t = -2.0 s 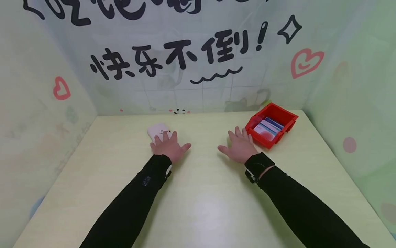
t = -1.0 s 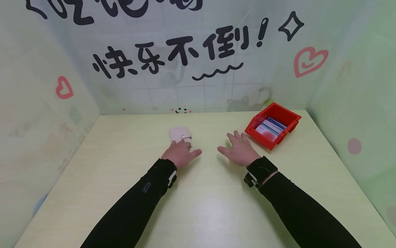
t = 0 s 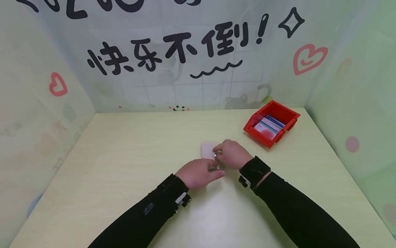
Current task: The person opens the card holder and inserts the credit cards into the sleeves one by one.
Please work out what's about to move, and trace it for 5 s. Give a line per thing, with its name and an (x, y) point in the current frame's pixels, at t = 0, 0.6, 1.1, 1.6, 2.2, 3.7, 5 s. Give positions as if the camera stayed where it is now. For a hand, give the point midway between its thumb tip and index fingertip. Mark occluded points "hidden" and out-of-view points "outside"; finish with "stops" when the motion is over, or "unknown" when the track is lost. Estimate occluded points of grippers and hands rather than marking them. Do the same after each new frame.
pale pink card holder: (211, 153) (214, 164) (212, 164) (211, 165) (211, 164) (218, 162) (214, 152)
left hand: (218, 168) (205, 152) (208, 160) (208, 160) (209, 160) (218, 162) (219, 166)
right hand: (211, 153) (210, 160) (211, 161) (213, 161) (212, 161) (220, 154) (220, 147)

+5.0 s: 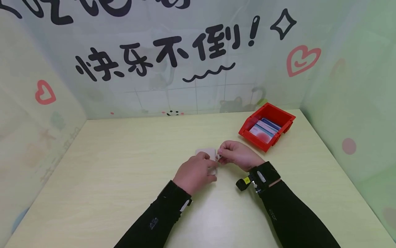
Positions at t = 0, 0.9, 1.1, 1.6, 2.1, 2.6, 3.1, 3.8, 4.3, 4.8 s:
left hand: (213, 172) (201, 161) (195, 157) (186, 156) (188, 162) (194, 162) (194, 163) (196, 161) (195, 157) (194, 154)
right hand: (214, 152) (215, 151) (215, 151) (216, 153) (216, 156) (214, 159) (214, 160) (212, 155) (224, 140) (251, 129)

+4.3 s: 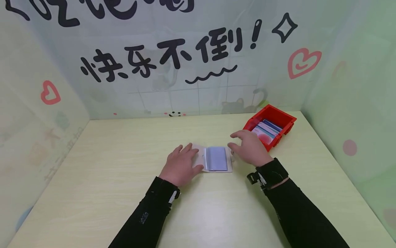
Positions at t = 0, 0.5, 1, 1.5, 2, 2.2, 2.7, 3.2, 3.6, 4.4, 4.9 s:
white and red credit card: (263, 136) (263, 136) (255, 130) (254, 131) (254, 131) (254, 131) (256, 128) (261, 128) (234, 136) (213, 146) (204, 150)
left hand: (198, 157) (196, 154) (197, 154) (198, 154) (198, 155) (198, 155) (198, 155) (198, 154) (201, 149) (206, 144) (197, 146)
right hand: (226, 141) (253, 130) (258, 136) (257, 136) (256, 136) (256, 135) (256, 132) (258, 121) (233, 129) (216, 142) (219, 149)

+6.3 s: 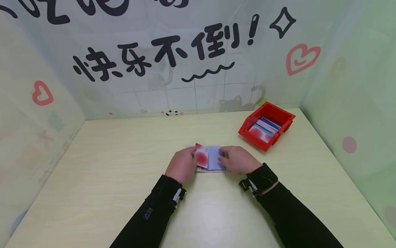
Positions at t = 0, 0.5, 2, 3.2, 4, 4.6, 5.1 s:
white and red credit card: (202, 156) (204, 157) (209, 158) (214, 159) stops
left hand: (195, 151) (197, 153) (203, 163) (212, 164) stops

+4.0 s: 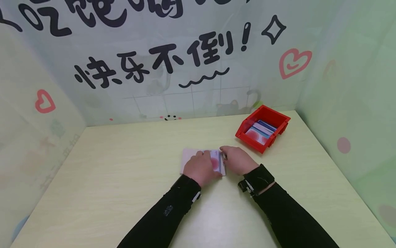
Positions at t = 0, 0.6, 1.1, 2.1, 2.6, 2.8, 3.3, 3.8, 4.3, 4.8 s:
white and red credit card: (214, 161) (214, 161) (214, 161) (205, 152) (199, 156) (196, 157) (193, 160) stops
left hand: (212, 164) (211, 164) (211, 164) (204, 162) (195, 158) (190, 154) (188, 158) (187, 161) (190, 160) (189, 157)

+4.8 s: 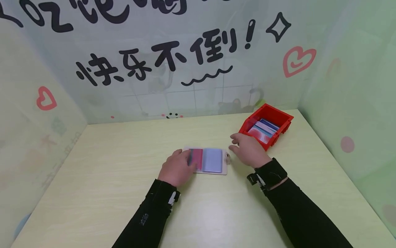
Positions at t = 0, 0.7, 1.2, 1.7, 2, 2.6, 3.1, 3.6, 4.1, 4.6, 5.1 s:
white and red credit card: (260, 134) (260, 134) (252, 131) (252, 130) (252, 131) (252, 131) (255, 130) (256, 129) (257, 126) (232, 135) (210, 158)
right hand: (227, 143) (252, 134) (254, 137) (255, 137) (255, 136) (255, 136) (256, 133) (255, 129) (259, 123) (231, 126) (208, 148)

